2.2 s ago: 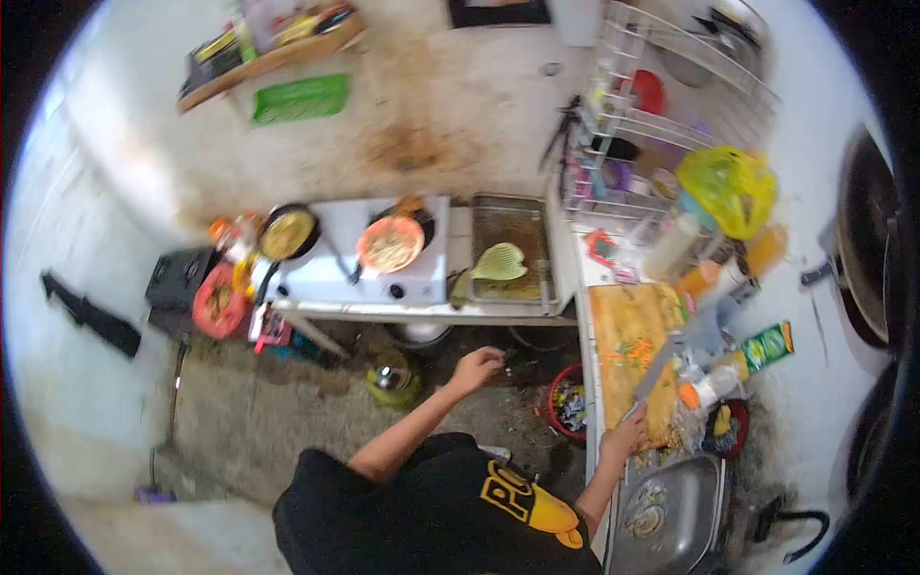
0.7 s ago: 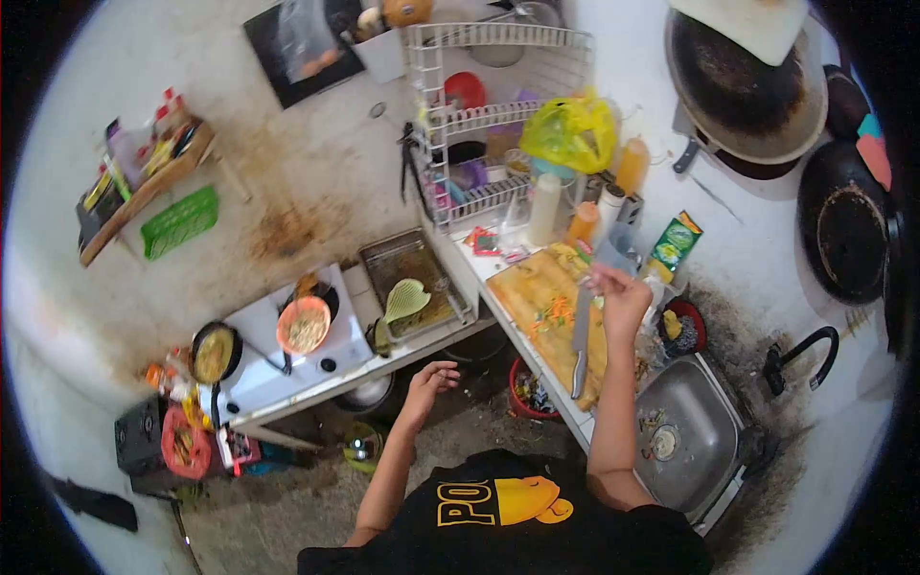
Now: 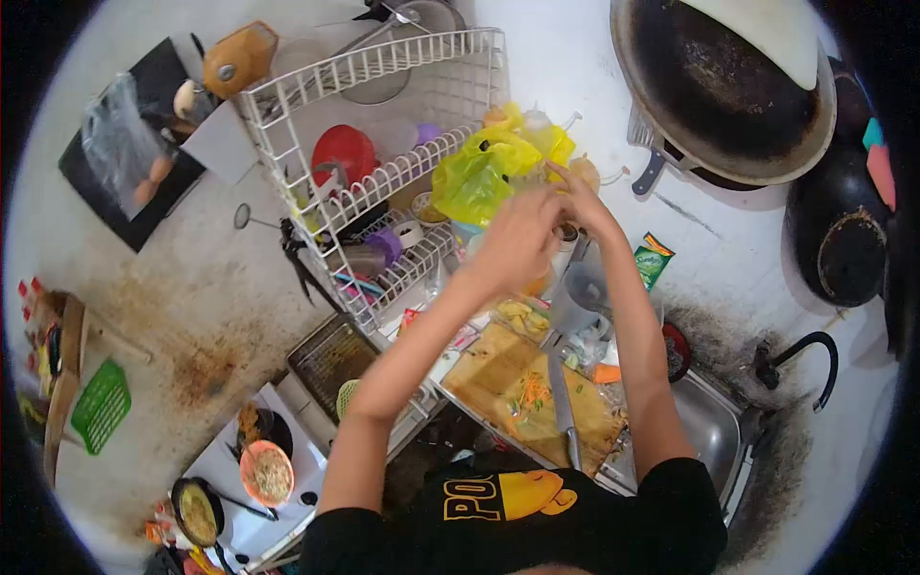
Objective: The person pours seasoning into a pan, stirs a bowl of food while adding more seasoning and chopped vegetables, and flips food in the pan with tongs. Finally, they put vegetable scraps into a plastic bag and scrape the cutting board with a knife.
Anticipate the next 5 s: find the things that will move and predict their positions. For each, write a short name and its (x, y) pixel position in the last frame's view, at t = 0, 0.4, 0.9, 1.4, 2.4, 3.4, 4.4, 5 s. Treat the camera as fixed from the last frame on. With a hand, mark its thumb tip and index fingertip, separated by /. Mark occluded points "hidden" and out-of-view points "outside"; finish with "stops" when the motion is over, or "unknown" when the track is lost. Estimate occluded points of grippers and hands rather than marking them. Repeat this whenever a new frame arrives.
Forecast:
clear plastic bag: hidden (522, 156) (502, 145) (539, 143) (580, 382) (572, 517) (506, 494) (475, 467)
yellow plastic bag: (496, 170) (508, 165) (492, 169) (491, 175) (491, 191) stops
left hand: (554, 235)/(556, 211) (461, 173)/(448, 160) (438, 151)/(434, 134) (451, 186)/(438, 147) (575, 361)/(580, 338) (538, 491)/(546, 488) (458, 501)/(460, 504) (462, 475)/(466, 466)
right hand: (554, 197)/(549, 164) (560, 205)/(544, 176) (518, 197)/(509, 181) (552, 167)/(555, 170) (607, 388)/(620, 356) (611, 505)/(602, 495) (546, 468)/(543, 467) (490, 476)/(487, 468)

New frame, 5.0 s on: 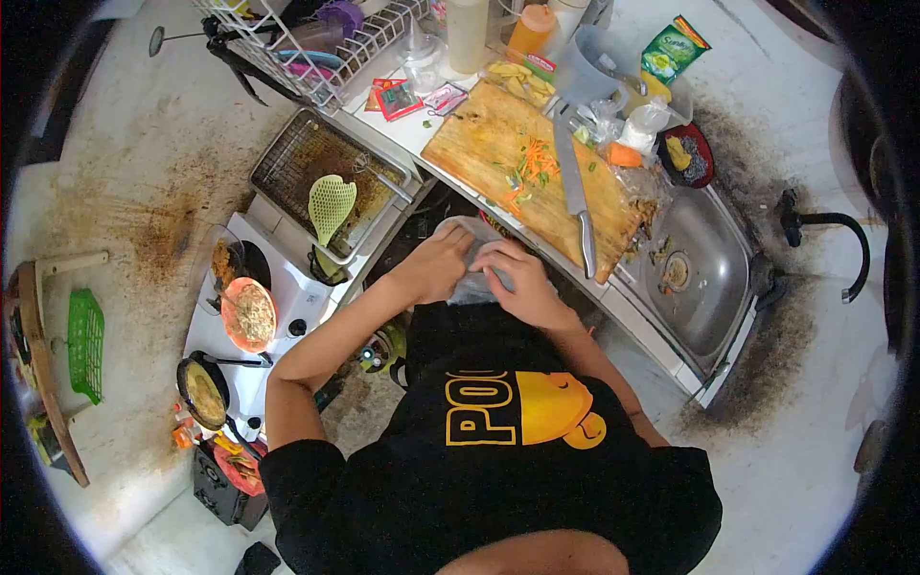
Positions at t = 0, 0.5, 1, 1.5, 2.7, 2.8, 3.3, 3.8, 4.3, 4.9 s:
steel kitchen knife: (574, 190) (574, 190) (574, 190) (574, 190) (574, 190) (574, 190) (567, 189) (599, 200) (548, 208) (529, 219)
clear plastic bag: (471, 262) (479, 252) (486, 255) (475, 248) stops
chopped carrot and green vegetable scraps: (535, 164) (535, 164) (535, 164) (535, 164) (535, 164) (535, 164) (535, 164) (535, 164) (519, 177) (511, 180)
left hand: (456, 274)/(460, 262) (456, 235)/(461, 221) (448, 223)/(473, 216) (458, 225)/(472, 214) (438, 230)/(467, 218) (446, 225)/(473, 208) stops
right hand: (491, 273)/(487, 263) (498, 274)/(512, 230) (557, 247)/(571, 237) (607, 257)/(623, 259) (495, 261)/(501, 225) (498, 257)/(504, 227) (577, 240)/(592, 224) (596, 247)/(610, 225) (550, 266)/(560, 242) (515, 276)/(528, 254)

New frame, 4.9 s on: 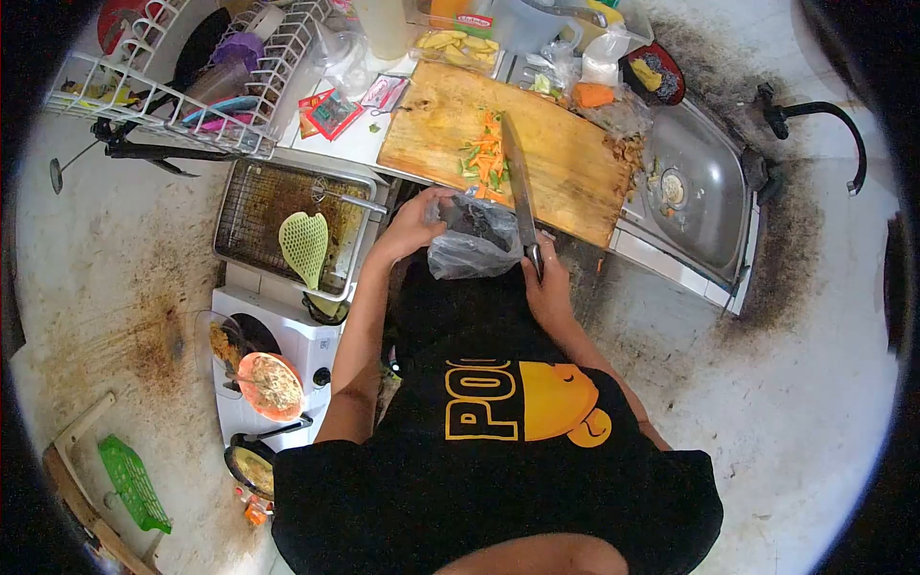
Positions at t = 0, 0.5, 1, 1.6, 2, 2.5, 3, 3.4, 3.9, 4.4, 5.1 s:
steel kitchen knife: (520, 194) (540, 165) (510, 150) (538, 183) (497, 187) (487, 189) (547, 138) (547, 135) (560, 154) stops
clear plastic bag: (473, 239) (470, 237) (465, 236) (467, 236) (460, 234) (458, 233) (463, 231) (461, 231) (455, 231) (454, 234) (456, 239)
chopped carrot and green vegetable scraps: (486, 158) (478, 159) (475, 166) (473, 172) (467, 173) (455, 179) (463, 175) stops
left hand: (441, 227)/(452, 196) (439, 225)/(451, 195) (440, 225)/(450, 196) (445, 222)/(450, 196) (447, 226)/(451, 196) (445, 222)/(445, 194) (445, 224)/(445, 192) (443, 225)/(445, 193) (440, 227)/(442, 191) (429, 225)/(440, 194) (436, 216)/(431, 207)
right hand: (527, 261)/(532, 233) (572, 212)/(572, 186) (553, 181)/(536, 159) (535, 220)/(549, 183) (502, 240)/(511, 200) (510, 240)/(508, 205) (562, 163)/(579, 129) (561, 159)/(570, 130) (487, 243)/(482, 223) (485, 233)/(482, 211) (497, 239)/(480, 213)

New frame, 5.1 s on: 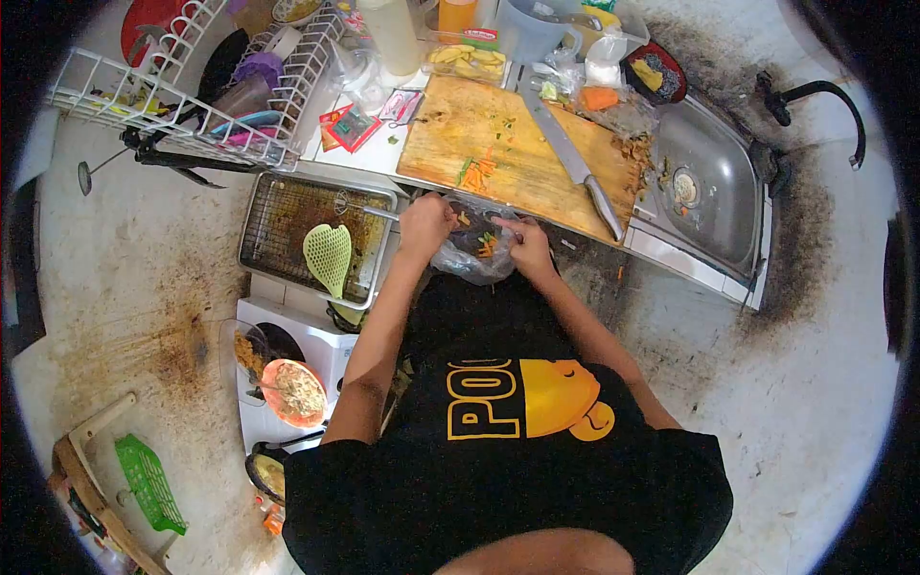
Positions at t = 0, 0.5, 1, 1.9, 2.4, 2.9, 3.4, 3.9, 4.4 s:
steel kitchen knife: (571, 157) (571, 157) (571, 157) (571, 157) (571, 157) (571, 157) (571, 159) (552, 148) (525, 192)
chopped carrot and green vegetable scraps: (476, 172) (476, 172) (476, 172) (476, 172) (476, 172) (476, 172) (476, 172) (476, 172) (477, 192)
left hand: (454, 221)/(449, 213) (427, 181)/(409, 178) (425, 175)/(403, 169) (447, 207)/(450, 205) (448, 189)/(451, 191) stops
right hand: (514, 242)/(497, 217) (511, 241)/(498, 210) (506, 239)/(498, 212) (521, 240)/(506, 216) (532, 230)/(526, 214) (553, 230)/(544, 220) (589, 218)/(600, 201) (587, 188)/(588, 165) (573, 219)/(563, 194)

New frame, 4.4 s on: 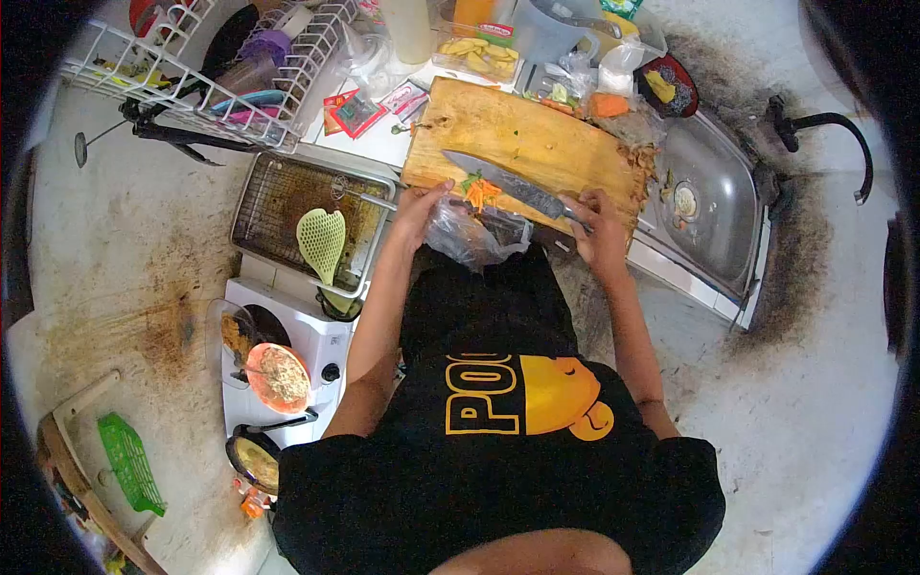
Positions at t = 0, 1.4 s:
steel kitchen knife: (526, 193) (530, 224)
chopped carrot and green vegetable scraps: (480, 190) (468, 216)
right hand: (574, 224)/(565, 199) (583, 257)/(575, 239)

